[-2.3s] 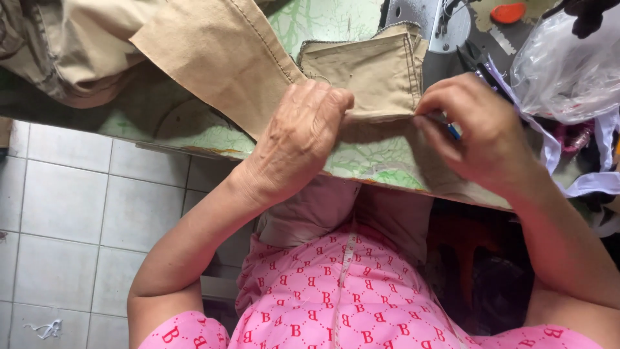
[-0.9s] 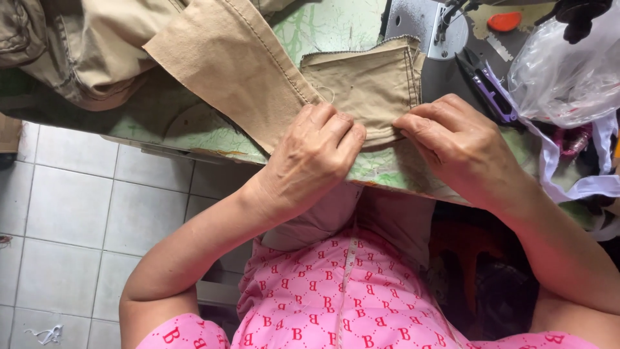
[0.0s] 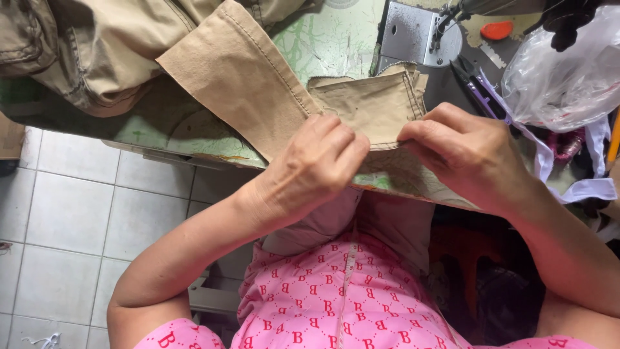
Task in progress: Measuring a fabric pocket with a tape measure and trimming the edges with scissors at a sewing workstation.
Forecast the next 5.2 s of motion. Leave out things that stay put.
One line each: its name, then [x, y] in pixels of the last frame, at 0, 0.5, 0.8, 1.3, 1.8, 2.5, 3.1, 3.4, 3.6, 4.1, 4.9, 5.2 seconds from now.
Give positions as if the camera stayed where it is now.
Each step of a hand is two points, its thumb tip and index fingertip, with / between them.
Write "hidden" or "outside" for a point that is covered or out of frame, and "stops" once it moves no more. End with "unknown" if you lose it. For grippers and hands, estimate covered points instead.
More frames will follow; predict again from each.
khaki fabric pocket: [370, 107] [370, 108] [366, 106] [372, 108] [367, 111] [380, 131] stops
pink tape measure: [350, 267] [350, 267] [350, 267] [350, 267] [350, 267] [350, 267] [350, 267] [350, 267] [376, 250] [423, 206] [370, 170] [380, 155]
left hand: [355, 135]/[355, 147] [368, 164]/[366, 160] [367, 193]/[366, 158] [367, 147]/[366, 111] [370, 152]/[351, 75] [356, 263]/[349, 255] [332, 261]/[332, 261] [371, 262]/[369, 258] [375, 265]/[377, 256] [397, 236]/[386, 238] [372, 190]/[363, 186] [360, 136]/[362, 135]
right hand: [405, 142]/[401, 135] [404, 145]/[399, 140] [417, 157]/[398, 143] [394, 124]/[381, 101] [396, 129]/[380, 77] [391, 271]/[381, 250] [423, 297]/[410, 264] [421, 305]/[413, 262] [428, 313]/[411, 272] [472, 238]/[472, 226] [374, 216]/[381, 180] [399, 198]/[407, 184]

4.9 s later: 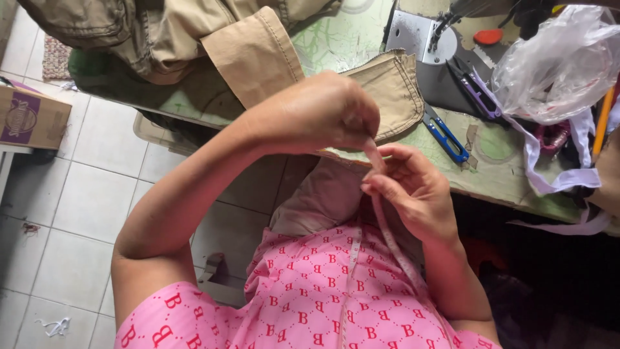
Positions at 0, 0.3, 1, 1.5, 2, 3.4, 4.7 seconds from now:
pink tape measure: [375, 158] [386, 143] [380, 130] [384, 135] [383, 134] [384, 141] [290, 81]
left hand: [372, 151]/[364, 147] [364, 107]/[365, 105] [341, 71]/[354, 53] [361, 106]/[366, 87] [369, 121]/[366, 88] [373, 131]/[364, 86] [228, 114]/[222, 103]
right hand: [374, 183]/[382, 152] [397, 171]/[405, 157] [401, 172]/[403, 160] [398, 170]/[400, 158] [400, 168]/[401, 158] [402, 176]/[414, 170] [330, 52]/[320, 34]

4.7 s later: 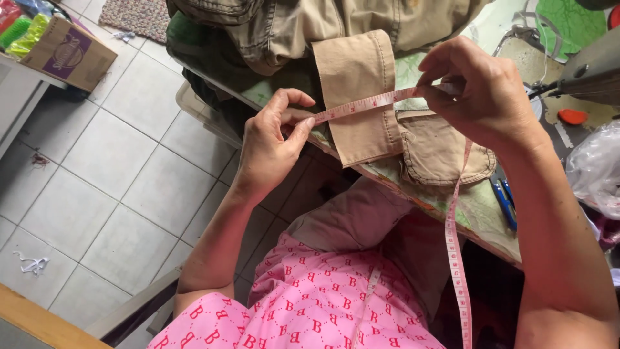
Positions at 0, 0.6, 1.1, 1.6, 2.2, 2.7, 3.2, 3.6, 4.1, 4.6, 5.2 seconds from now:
khaki hemmed trouser-leg offcut: [356, 97] [356, 97] [356, 97] [356, 97] [356, 97] [356, 97] [356, 97] [356, 97] [356, 97] [376, 95] [414, 248]
pink tape measure: [370, 103] [375, 102] [388, 96] [390, 95] [390, 96] [390, 95] [389, 95] [389, 96] [393, 121] [410, 288] [424, 332]
left hand: [312, 120]/[312, 109] [320, 117]/[310, 105] [327, 113]/[316, 98] [332, 109]/[315, 97] [327, 108]/[315, 97] [329, 109]/[314, 97] [326, 108]/[314, 98] [327, 106]/[315, 94] [325, 104]/[327, 90] [343, 96]/[349, 84] [428, 223]/[456, 207]
right hand: [428, 90]/[429, 71] [440, 90]/[443, 75] [461, 84]/[461, 74] [467, 83]/[465, 75] [466, 85]/[461, 75] [461, 81]/[464, 70] [459, 82]/[461, 70] [456, 81]/[458, 74] [467, 129]/[463, 121] [427, 275]/[417, 271] [444, 236]/[435, 194]

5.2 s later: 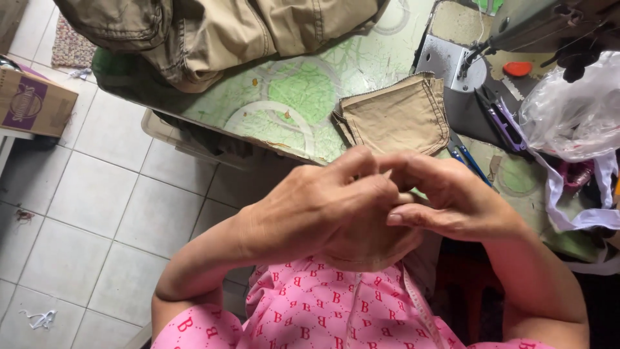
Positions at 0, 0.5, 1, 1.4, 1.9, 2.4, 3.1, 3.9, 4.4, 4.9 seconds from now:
khaki hemmed trouser-leg offcut: [368, 238] [415, 191] [408, 138] [425, 150] [420, 176] [405, 221] [372, 68] [371, 51] [371, 48] [362, 48]
long lavender fabric strip: [554, 196] [554, 196] [554, 196] [554, 196] [554, 196] [554, 196] [550, 189] [566, 223] [576, 229] [582, 221]
left hand: [373, 211]/[394, 190] [343, 163]/[342, 158] [351, 119]/[342, 106] [350, 143]/[348, 140] [376, 215]/[384, 163] [394, 254]/[407, 252] [403, 96]/[390, 73] [403, 89]/[375, 36] [408, 91]/[391, 90] [400, 85]/[378, 33]
right hand: [393, 220]/[379, 179] [473, 163]/[470, 153] [444, 98]/[447, 97] [465, 104]/[460, 102] [438, 101]/[430, 110] [415, 137]/[402, 134] [567, 172]/[569, 165] [611, 167]/[604, 167] [594, 182]/[599, 188] outside

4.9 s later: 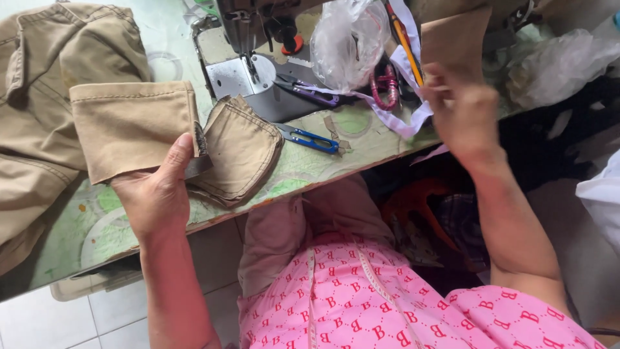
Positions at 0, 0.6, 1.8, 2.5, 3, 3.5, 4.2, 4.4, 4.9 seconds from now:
khaki hemmed trouser-leg offcut: [136, 128] [141, 129] [141, 127] [147, 131] [154, 135] [150, 135] [151, 121] [149, 116] [142, 109]
large black scissors: hidden hidden [419, 103] [419, 103] [419, 103] [419, 103] [432, 99] [435, 89] [440, 146]
long lavender fabric strip: [407, 131] [407, 131] [400, 126] [401, 142] [405, 81] [403, 42] stops
short lavender fabric strip: hidden hidden hidden hidden hidden hidden hidden [414, 55] [413, 68]
left hand: [188, 135]/[135, 111] [190, 139]/[121, 114] [189, 137]/[124, 115] [195, 141]/[133, 118] [197, 139]/[153, 120] [194, 141]/[143, 120] [195, 133]/[191, 142] [195, 127]/[189, 123] [196, 115]/[186, 111]
right hand: [421, 89]/[424, 75] [406, 105]/[418, 99] [433, 111]/[434, 113] [435, 107]/[426, 108] [424, 85]/[430, 75] [432, 68]/[434, 68] [435, 97]/[443, 108] [463, 84]/[472, 97] [454, 179]/[450, 187]

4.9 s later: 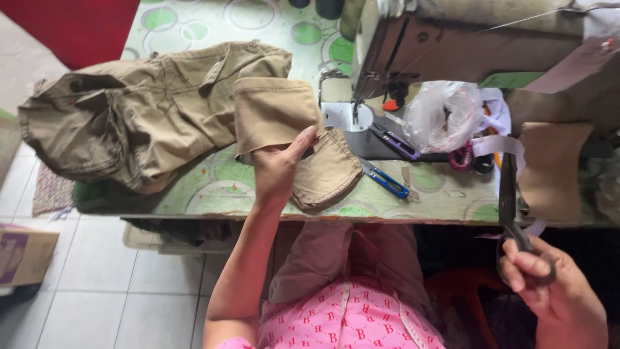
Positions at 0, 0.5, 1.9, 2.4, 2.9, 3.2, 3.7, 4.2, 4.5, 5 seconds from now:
khaki hemmed trouser-leg offcut: [276, 114] [291, 121] [305, 144] [305, 144] [304, 140] [307, 136] [309, 141] [318, 138] [325, 143] [320, 134]
large black scissors: [510, 215] [390, 195] [505, 183] [551, 288] [428, 218] [376, 218] [370, 203] [373, 204] [380, 209] [369, 208]
short lavender fabric strip: [499, 145] [383, 210] [496, 181] [520, 95] [503, 95] stops
left hand: [314, 129]/[308, 124] [325, 131]/[314, 123] [493, 187]/[481, 192] [521, 135]/[536, 102] [315, 155]/[325, 149] [308, 144]/[318, 155] [321, 163]/[326, 158] [319, 151]/[333, 151] [342, 153]/[333, 159] [345, 142]/[340, 134]
right hand: [516, 257]/[509, 264] [394, 224]/[391, 226] [522, 220]/[509, 212] [570, 331]/[556, 314] [438, 265]/[435, 256] [408, 252]/[382, 265] [385, 231]/[368, 239] [377, 245]/[376, 249] [383, 254]/[383, 256] [378, 252]/[370, 253]

